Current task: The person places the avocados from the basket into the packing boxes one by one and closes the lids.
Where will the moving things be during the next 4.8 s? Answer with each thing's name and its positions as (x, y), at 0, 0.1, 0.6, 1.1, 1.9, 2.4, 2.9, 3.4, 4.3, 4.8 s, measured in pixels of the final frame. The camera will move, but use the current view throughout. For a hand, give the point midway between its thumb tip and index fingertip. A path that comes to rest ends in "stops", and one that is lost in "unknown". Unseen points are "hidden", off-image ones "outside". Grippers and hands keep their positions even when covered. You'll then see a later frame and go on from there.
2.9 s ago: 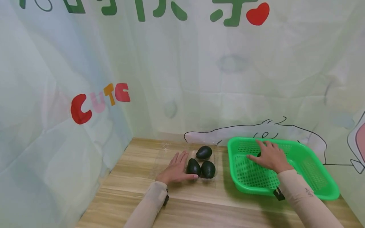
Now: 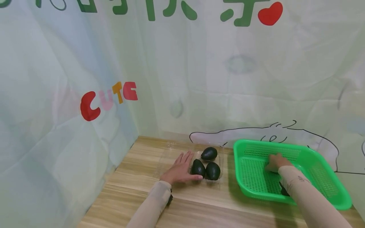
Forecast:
dark green avocado: hidden hidden hidden (266, 152) (255, 150) (244, 152) (234, 154) (222, 161) (216, 161) (216, 161)
right hand: (260, 162) (261, 162) (261, 159) (255, 152) (243, 150) (231, 151) (222, 153) (211, 159) (202, 166) (200, 165)

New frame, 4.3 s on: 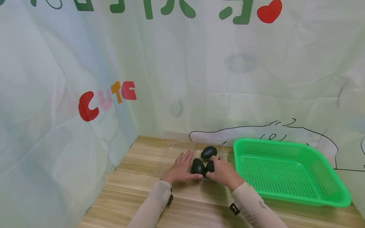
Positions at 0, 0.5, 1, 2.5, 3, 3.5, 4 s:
right hand: (202, 165) (200, 164) (199, 161) (197, 161) (197, 158) (201, 154) (203, 150)

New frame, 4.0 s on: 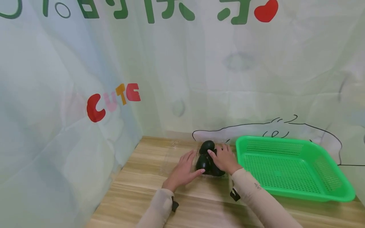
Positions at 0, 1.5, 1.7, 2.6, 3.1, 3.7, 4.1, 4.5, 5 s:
left hand: (193, 160) (173, 169) (173, 164) (197, 163) (198, 166) stops
right hand: (206, 148) (208, 144) (209, 141) (215, 135) (216, 145) (216, 146) unknown

